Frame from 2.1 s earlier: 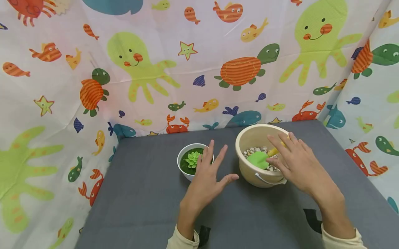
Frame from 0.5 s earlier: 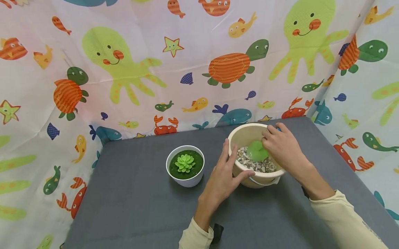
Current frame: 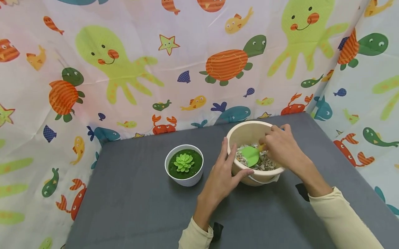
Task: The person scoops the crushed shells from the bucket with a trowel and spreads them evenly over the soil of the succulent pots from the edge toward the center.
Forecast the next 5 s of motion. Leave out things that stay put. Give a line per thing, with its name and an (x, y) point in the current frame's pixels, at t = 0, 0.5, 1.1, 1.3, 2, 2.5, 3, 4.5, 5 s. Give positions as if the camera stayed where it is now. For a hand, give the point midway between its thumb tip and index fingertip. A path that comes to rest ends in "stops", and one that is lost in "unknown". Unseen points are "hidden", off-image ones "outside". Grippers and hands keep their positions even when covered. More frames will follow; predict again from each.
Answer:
green trowel with yellow handle: (257, 151) (260, 148) (270, 144) (273, 143) (283, 140) (273, 140) (260, 141) (232, 144) (224, 145)
left hand: (244, 157) (245, 156) (245, 156) (245, 155) (241, 156) (232, 152) (220, 154) (198, 155) (189, 156)
right hand: (265, 148) (269, 144) (278, 141) (282, 141) (295, 138) (285, 138) (272, 137) (240, 140) (233, 141)

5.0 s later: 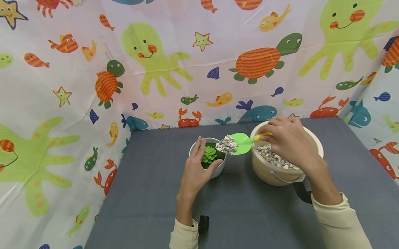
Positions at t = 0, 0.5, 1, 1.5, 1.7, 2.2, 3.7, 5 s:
green trowel with yellow handle: (250, 141) (243, 141) (232, 143) (221, 145) (218, 145) (211, 147) (209, 141) (219, 135)
left hand: (215, 149) (208, 150) (201, 153) (198, 152) (198, 152) (201, 156) (203, 162) (209, 161)
right hand: (260, 137) (252, 137) (241, 138) (228, 140) (224, 141) (218, 143) (217, 132) (230, 129)

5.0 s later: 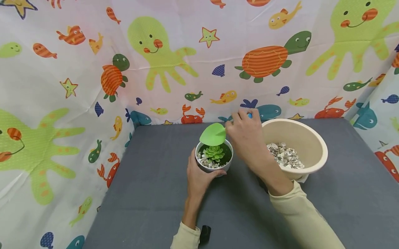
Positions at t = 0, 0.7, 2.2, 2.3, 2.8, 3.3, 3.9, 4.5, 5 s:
green trowel with yellow handle: (223, 131) (300, 122) (293, 148) (291, 151) (290, 153) (295, 150) (302, 145) (310, 141) (305, 139)
left hand: (211, 158) (212, 161) (271, 154) (271, 154) (272, 155) (273, 155) (270, 153) stops
right hand: (234, 126) (314, 120) (299, 145) (298, 146) (298, 148) (304, 146) (316, 142) (325, 138) (319, 137)

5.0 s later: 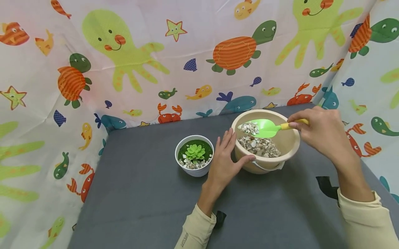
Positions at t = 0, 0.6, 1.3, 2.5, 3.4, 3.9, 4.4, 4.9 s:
green trowel with yellow handle: (277, 128) (273, 129) (261, 131) (245, 131) (222, 135) (205, 144) (197, 143) (191, 143)
left hand: (244, 145) (233, 139) unknown
right hand: (289, 125) (286, 125) (272, 127) (257, 127) (230, 131) (213, 138) (203, 135) (199, 134)

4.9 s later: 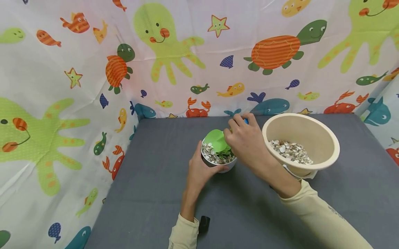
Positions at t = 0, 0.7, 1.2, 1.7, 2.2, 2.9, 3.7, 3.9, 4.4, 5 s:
green trowel with yellow handle: (223, 138) (239, 127) (270, 123) (316, 119) (320, 131) (306, 141) (304, 145) (307, 142) (316, 139) (322, 137)
left hand: (217, 151) (216, 158) (216, 157) (218, 157) (260, 142) (282, 148) stops
right hand: (232, 131) (249, 123) (284, 117) (332, 115) (333, 128) (314, 139) (314, 141) (320, 140) (329, 137) (337, 134)

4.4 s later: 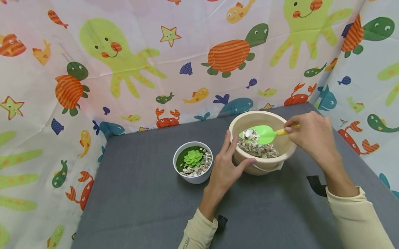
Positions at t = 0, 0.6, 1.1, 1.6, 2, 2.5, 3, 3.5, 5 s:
green trowel with yellow handle: (274, 133) (277, 131) (275, 130) (262, 132) (249, 133) (238, 135) (229, 136) (213, 145) (193, 143)
left hand: (246, 147) (244, 147) (232, 144) (223, 145) (212, 146) (204, 147) (196, 149) (186, 157) (184, 162)
right hand: (285, 130) (289, 127) (288, 125) (276, 127) (263, 127) (251, 129) (240, 130) (224, 138) (203, 140)

